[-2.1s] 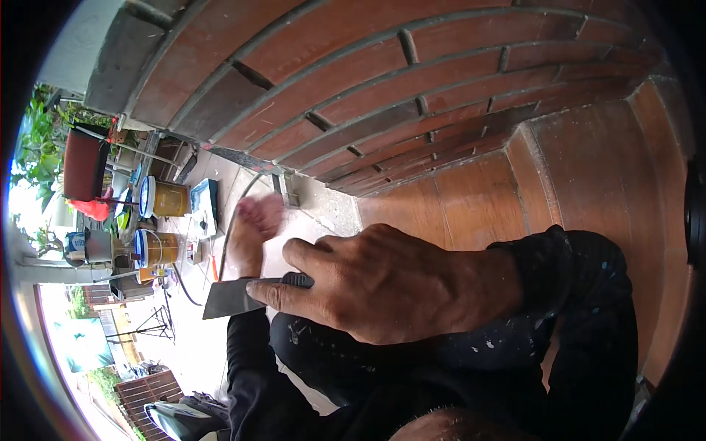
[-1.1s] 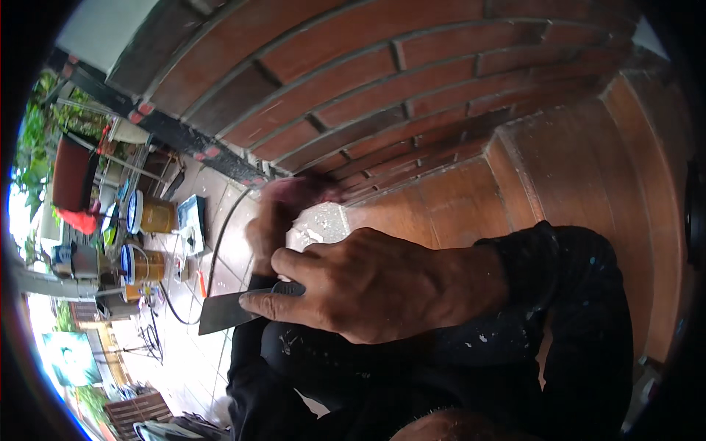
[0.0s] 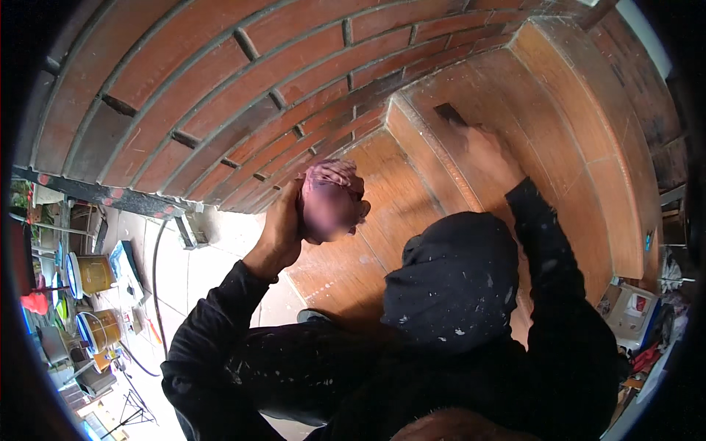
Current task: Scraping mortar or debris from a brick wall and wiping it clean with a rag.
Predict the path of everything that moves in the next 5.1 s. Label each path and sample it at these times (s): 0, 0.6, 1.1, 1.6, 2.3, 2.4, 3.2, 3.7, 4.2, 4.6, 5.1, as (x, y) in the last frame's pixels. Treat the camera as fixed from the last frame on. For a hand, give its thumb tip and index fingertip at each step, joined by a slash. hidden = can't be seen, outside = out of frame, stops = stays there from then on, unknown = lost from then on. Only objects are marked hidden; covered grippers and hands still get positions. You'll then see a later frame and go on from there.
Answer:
putty knife with blue handle: (456, 121) (481, 154) (462, 107) (469, 134) (452, 122) (448, 108) (447, 102) (436, 95) (442, 120) (442, 123) (447, 128)
pink rag: (332, 201) (307, 208) (321, 210) (298, 221) (309, 220) (306, 209) (322, 224) (324, 211) (320, 229) (331, 228) (306, 218)
left hand: (295, 177)/(324, 185) (275, 174)/(309, 180) (284, 175)/(311, 182) (264, 178)/(294, 184) (279, 177)/(305, 184) (275, 176)/(304, 186) (295, 182)/(317, 189) (299, 182)/(320, 189) (304, 197)/(319, 201) (314, 192)/(327, 198) (293, 188)/(310, 194)
right hand: (463, 143)/(461, 128) (482, 155)/(478, 140) (473, 134)/(469, 121) (469, 136)/(466, 127) (461, 126)/(453, 115) (462, 121)/(454, 110) (466, 112)/(446, 105) (461, 115)/(448, 108) (462, 143)/(445, 130) (455, 135)/(447, 121) (452, 137)/(443, 127)

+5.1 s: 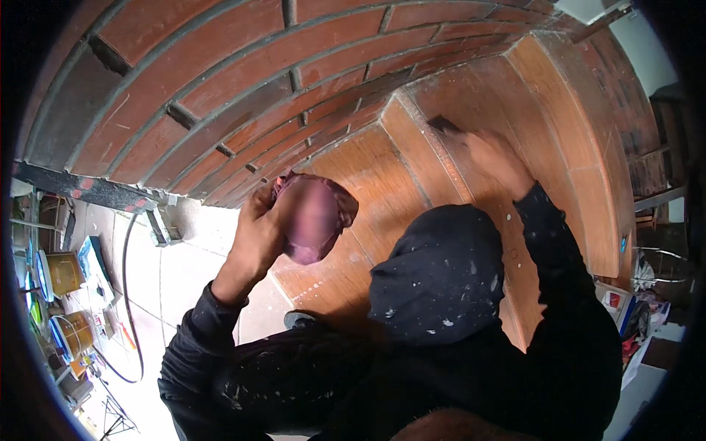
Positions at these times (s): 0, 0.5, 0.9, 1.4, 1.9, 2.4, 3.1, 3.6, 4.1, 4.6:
putty knife with blue handle: (448, 129) (431, 101) (434, 115) (449, 105) (463, 85) (469, 100) (473, 89) (480, 106) (531, 154) (577, 170)
pink rag: (316, 217) (341, 231) (329, 230) (334, 222) (359, 247) (344, 243) (342, 234) (330, 246) (344, 199) (498, 79)
left hand: (303, 183)/(318, 190) (327, 197)/(331, 201) (330, 194)/(328, 201) (327, 198)/(327, 201) (354, 224)/(345, 221) (348, 219)/(342, 219) (342, 213)/(338, 213) (327, 218)/(322, 220) (332, 171)/(337, 182) (381, 163)/(368, 118)
right hand: (453, 138)/(443, 127) (450, 117)/(433, 108) (441, 113)/(427, 102) (461, 128)/(452, 114) (477, 109)/(468, 100) (481, 106)/(475, 98) (479, 102)/(474, 91) (487, 124)/(476, 106) (527, 154)/(531, 142) (509, 82)/(509, 68)

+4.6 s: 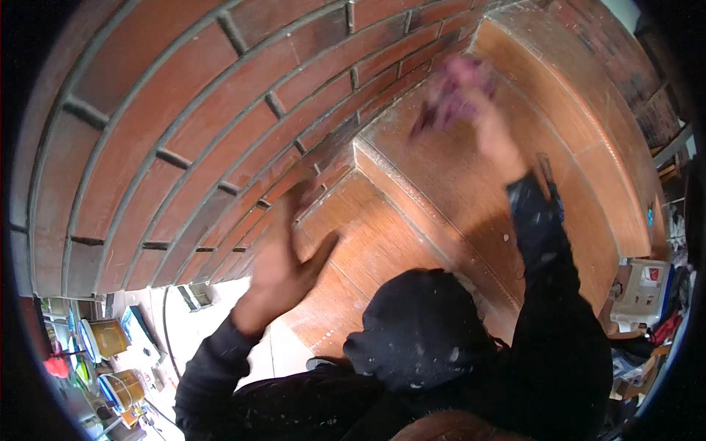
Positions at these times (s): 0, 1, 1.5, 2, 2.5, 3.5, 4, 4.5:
putty knife with blue handle: (552, 185) (552, 185) (552, 185) (552, 185) (552, 185) (593, 92) (597, 81) (600, 76)
pink rag: (455, 90) (451, 108) (350, 183) (370, 252) (337, 268) (346, 240) (457, 108) outside
left hand: (328, 237)/(306, 198) (332, 331)/(333, 322) (356, 321)/(355, 310) (360, 249)/(361, 251) (335, 256)/(337, 247) (360, 246)/(345, 226) (489, 111)/(440, 107) outside
right hand: (466, 90)/(464, 72) (458, 110)/(451, 97) (360, 189)/(354, 185) (381, 253)/(367, 233) (533, 203)/(535, 197) (597, 104)/(599, 97) (587, 127)/(593, 122) (585, 128)/(591, 126)

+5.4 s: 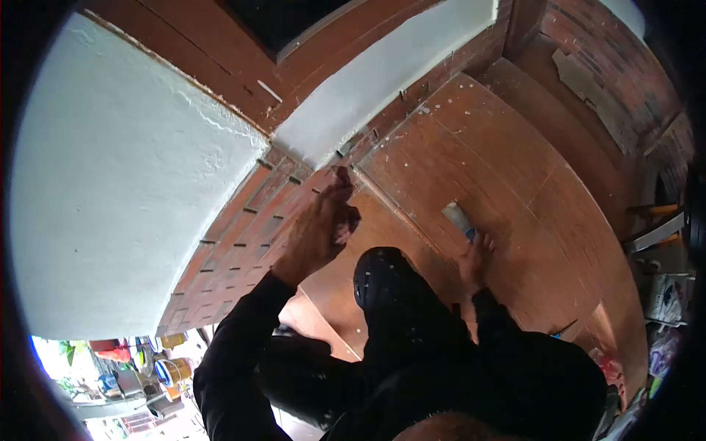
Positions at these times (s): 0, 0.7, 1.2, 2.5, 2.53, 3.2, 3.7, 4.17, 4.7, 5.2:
putty knife with blue handle: (464, 225) (512, 186) (512, 188) (512, 187) (512, 187) (510, 164) (477, 98) (475, 85) (475, 87) (468, 86)
pink rag: (342, 209) (359, 167) (367, 147) hidden hidden (398, 181) (363, 205) (382, 210) (387, 212) (395, 203)
left hand: (345, 228)/(346, 190) (442, 90)/(443, 76) (379, 162)/(381, 144) (444, 100)/(448, 86) (452, 92)/(454, 78) (405, 188)/(398, 176) (361, 221)/(355, 186) (378, 226)/(374, 191) (383, 233)/(375, 194) (391, 226)/(383, 180)
right hand: (471, 243)/(482, 228) (514, 219)/(526, 209) (511, 220)/(522, 210) (509, 221)/(519, 211) (510, 221)/(520, 212) (503, 185)/(506, 170) (477, 98)/(478, 99) (481, 94)/(484, 93) (475, 92)/(482, 90) (474, 97)/(478, 96)

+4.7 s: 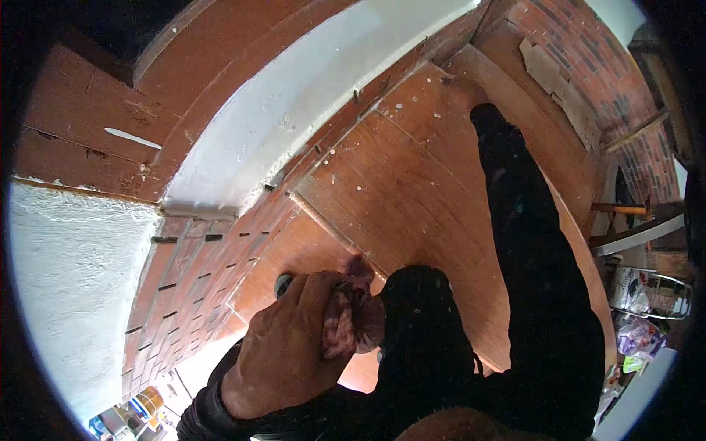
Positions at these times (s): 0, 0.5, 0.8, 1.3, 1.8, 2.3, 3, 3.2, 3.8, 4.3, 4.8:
putty knife with blue handle: (449, 83) (442, 82) (440, 85) (441, 86) (440, 91) (436, 88) (445, 121) stops
pink rag: (354, 312) (367, 305) (366, 300) (345, 302) (366, 318) (359, 317) (357, 318) (373, 319) (369, 329) (366, 320) (377, 324)
left hand: (351, 343)/(332, 283) (363, 338)/(344, 270) (361, 327)/(343, 265) (354, 336)/(334, 279) (366, 343)/(352, 284) (359, 338)/(340, 279) (355, 338)/(343, 284) (359, 340)/(351, 286) (358, 344)/(346, 296) (350, 340)/(344, 289) (363, 343)/(354, 292)
right hand: (444, 86)/(450, 84) (442, 93)/(446, 91) (439, 103)/(441, 93) (438, 91)/(440, 87) (438, 93)/(437, 87) (437, 92)/(439, 91) (441, 116)/(437, 111) (442, 129)/(440, 123) (439, 124)/(441, 112) stops

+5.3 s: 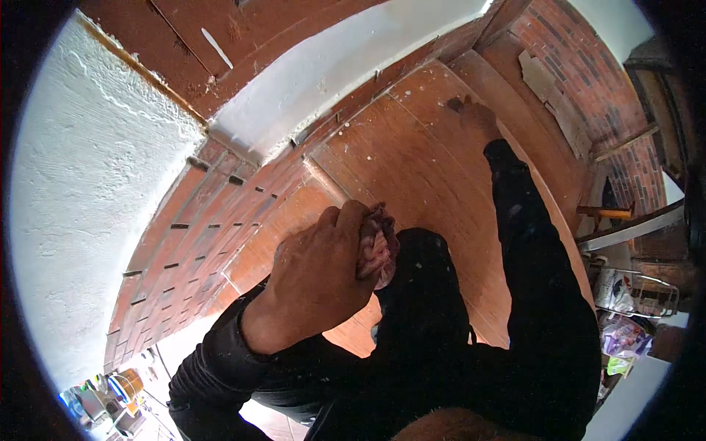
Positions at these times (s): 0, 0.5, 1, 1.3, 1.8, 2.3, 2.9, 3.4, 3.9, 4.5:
pink rag: (377, 247) (393, 256) (406, 257) (406, 254) (412, 253) (407, 254) (412, 258) (405, 258) (415, 261) (405, 252)
left hand: (366, 273)/(361, 219) (383, 278)/(378, 229) (397, 282)/(392, 229) (402, 279)/(394, 226) (401, 275)/(397, 224) (395, 274)/(390, 228) (397, 278)/(393, 229) (393, 276)/(388, 227) (402, 279)/(396, 229) (399, 271)/(394, 222)
right hand: (459, 113)/(463, 103) (445, 116)/(446, 109) (442, 119)/(445, 108) (443, 116)/(444, 105) (439, 117)/(443, 106) (438, 117)/(440, 100) (439, 116)/(440, 105) (438, 114)/(441, 102) (448, 111)/(453, 107) (460, 101)/(461, 90)

